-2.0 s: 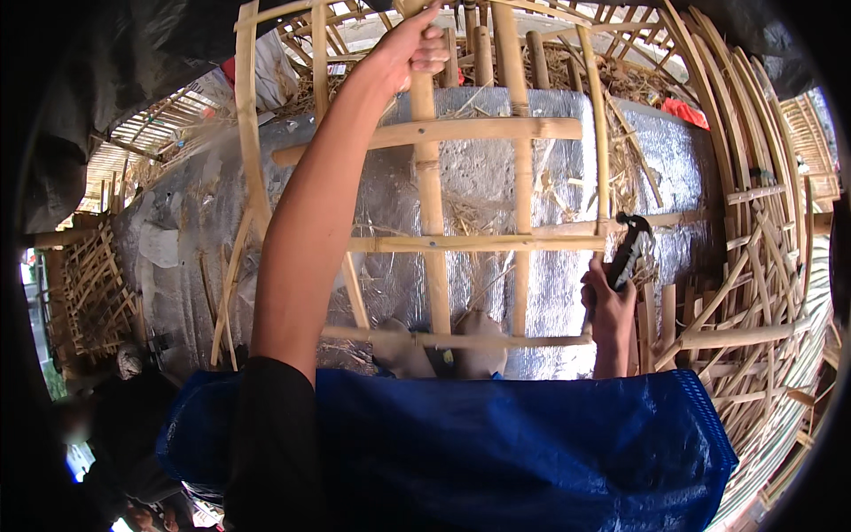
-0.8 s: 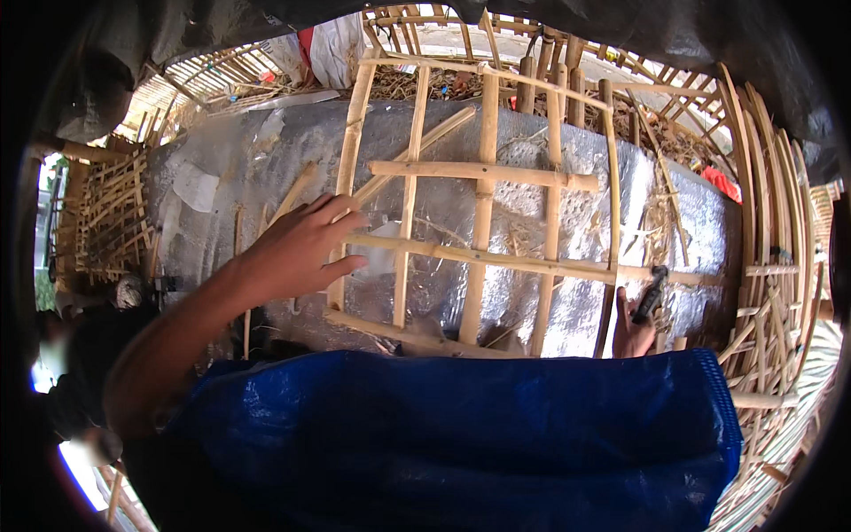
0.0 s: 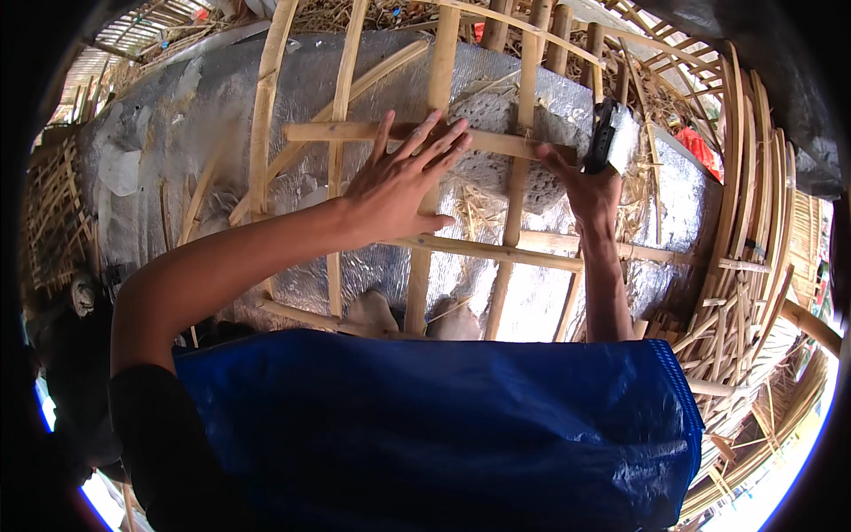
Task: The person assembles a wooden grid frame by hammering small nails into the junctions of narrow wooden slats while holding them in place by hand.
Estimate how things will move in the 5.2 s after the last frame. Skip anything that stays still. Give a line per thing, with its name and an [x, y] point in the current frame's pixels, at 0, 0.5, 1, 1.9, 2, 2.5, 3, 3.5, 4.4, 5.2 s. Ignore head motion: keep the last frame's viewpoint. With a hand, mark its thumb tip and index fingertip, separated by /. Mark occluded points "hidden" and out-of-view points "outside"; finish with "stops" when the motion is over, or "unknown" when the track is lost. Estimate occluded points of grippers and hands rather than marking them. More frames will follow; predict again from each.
bamboo slat grid frame: [429, 193] [428, 198] [447, 188] [466, 129] [456, 128] [525, 210] [529, 196] [529, 185] [541, 177] [529, 190]
black claw hammer: [602, 136] [601, 136] [613, 110] [619, 89] [609, 80] [645, 148] [649, 154] [646, 153] stops
left hand: [447, 223]/[466, 137] [470, 175]/[489, 119] [496, 124]/[495, 116] [528, 94]/[524, 90] [526, 101]/[517, 98] [577, 172]/[579, 163] [322, 143]/[310, 138] [278, 216]/[275, 213] [279, 230]/[273, 223] [288, 227]/[285, 226]
right hand: [541, 153]/[576, 175] [543, 148]/[569, 141] [572, 127]/[596, 137] [597, 103]/[626, 126] [595, 105]/[622, 130] [613, 144]/[624, 164] [618, 150]/[625, 168] [614, 144]/[621, 163] [616, 147]/[623, 164] [619, 165]/[625, 179]

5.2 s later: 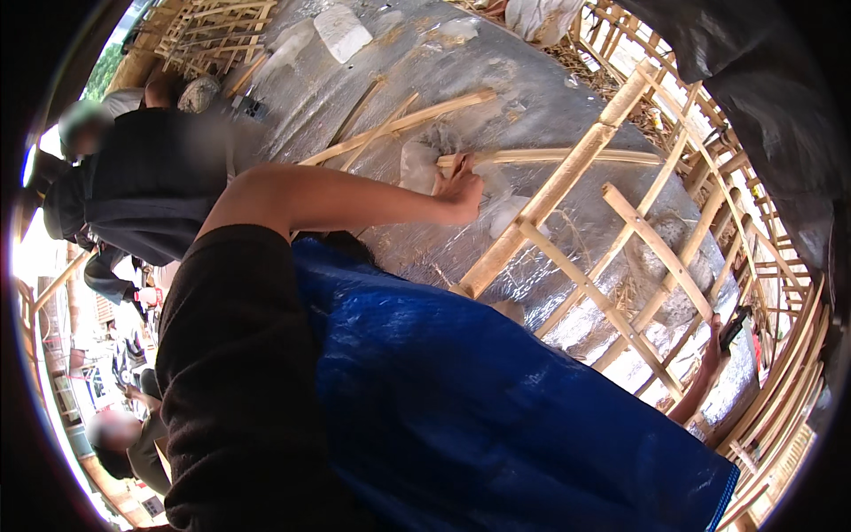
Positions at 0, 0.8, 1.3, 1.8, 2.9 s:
bamboo slat grid frame: [652, 309] [626, 283] stops
left hand: [472, 207]/[469, 204] [666, 256]/[664, 252] [667, 304]/[671, 303] [636, 329]/[635, 330] [638, 325]/[632, 320]
right hand: [715, 326]/[710, 340] [699, 318]/[691, 344] [700, 316]/[690, 346] [698, 314]/[689, 345] [700, 324]/[695, 355]

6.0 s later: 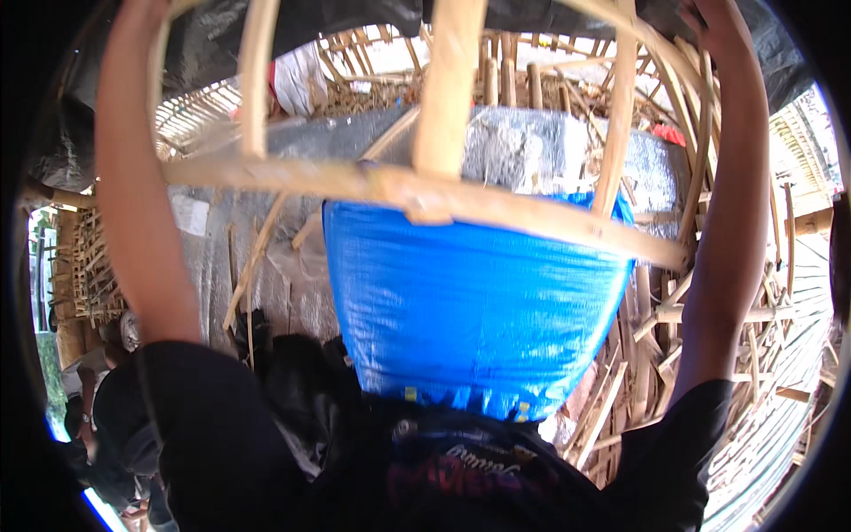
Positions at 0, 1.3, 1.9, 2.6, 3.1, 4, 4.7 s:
bamboo slat grid frame: [456, 40] [553, 67] [464, 157] [461, 187] stops
black claw hammer: [694, 11] hidden [579, 107] [568, 137] [569, 138] [568, 140] [558, 133]
right hand: outside [693, 18]/[704, 57] [544, 117]/[562, 134] [534, 150]/[558, 164] [536, 151]/[557, 168] [536, 150]/[555, 169] [551, 146]/[555, 174]

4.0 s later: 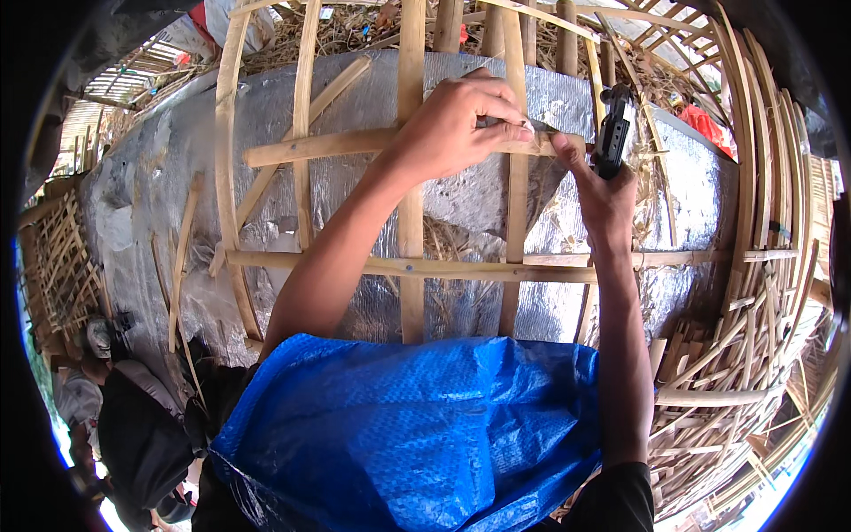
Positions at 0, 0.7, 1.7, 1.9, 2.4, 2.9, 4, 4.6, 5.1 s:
black claw hammer: [613, 134] [622, 157] [568, 170] [653, 192] [604, 168] [572, 166] [583, 159] [610, 170] [619, 177]
right hand: [555, 144]/[577, 170] [604, 187]/[593, 236] [585, 191]/[555, 239] [636, 230]/[577, 237] [620, 198]/[574, 239] [587, 184]/[566, 240] [609, 183]/[563, 224] [637, 200]/[573, 238] [640, 196]/[583, 223]

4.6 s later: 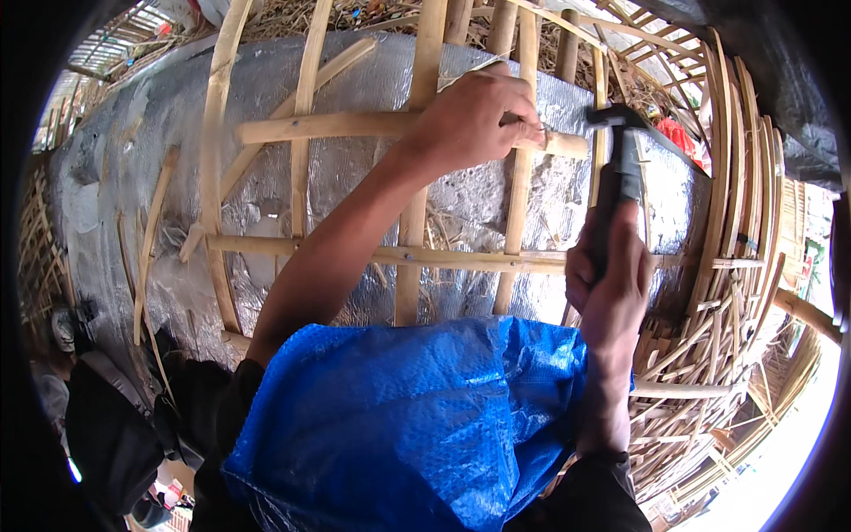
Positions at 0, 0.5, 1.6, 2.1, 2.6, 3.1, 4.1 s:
black claw hammer: [620, 176] [628, 183] [617, 164] [578, 167] [625, 166] [606, 169] [658, 193]
left hand: [533, 132]/[533, 120] [540, 139]/[533, 125] [536, 137]/[531, 121] [535, 138]/[523, 120] [538, 140]/[530, 121] [515, 138]/[496, 124] [496, 123]/[439, 17]
right hand: [642, 206]/[578, 234] [645, 202]/[590, 221] [640, 191]/[582, 221] [600, 188]/[560, 225] [646, 187]/[590, 210] [623, 185]/[584, 225] [655, 211]/[592, 221]

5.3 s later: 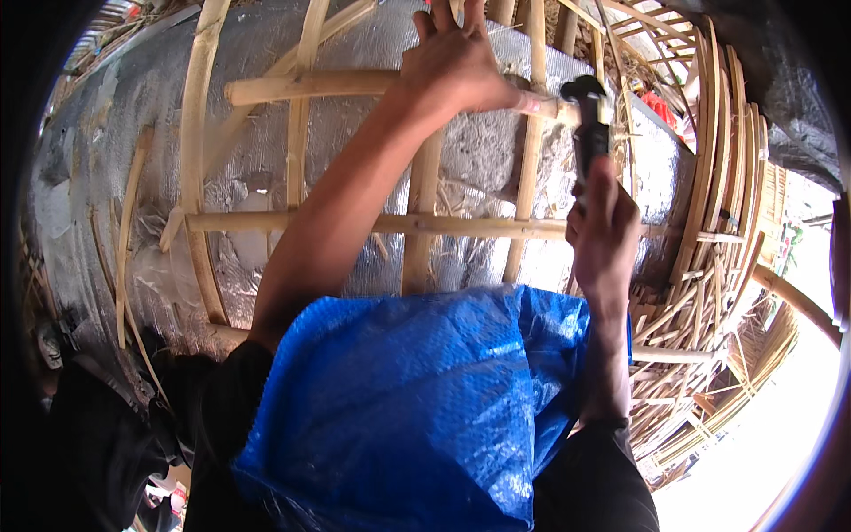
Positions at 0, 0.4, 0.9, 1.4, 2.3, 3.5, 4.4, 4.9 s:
bamboo slat grid frame: [427, 154] [431, 152] [427, 149] [427, 148] [432, 153] [434, 145] [408, 138] [412, 138]
black claw hammer: [592, 137] [602, 143] [584, 138] [588, 129] [666, 155] [559, 141] [586, 142] [556, 149]
left hand: [571, 114]/outside [526, 86]/outside [544, 103]/outside [536, 103]/outside [515, 103]/outside [505, 100]/[458, 12] [503, 104]/[511, 76] [488, 87]/[497, 64]
right hand: [605, 162]/[578, 194] [633, 195]/[598, 189] [630, 174]/[584, 213] [624, 168]/[588, 200] [673, 181]/[605, 194] [569, 179]/[565, 188] [571, 165]/[575, 183] [559, 140]/[578, 163]

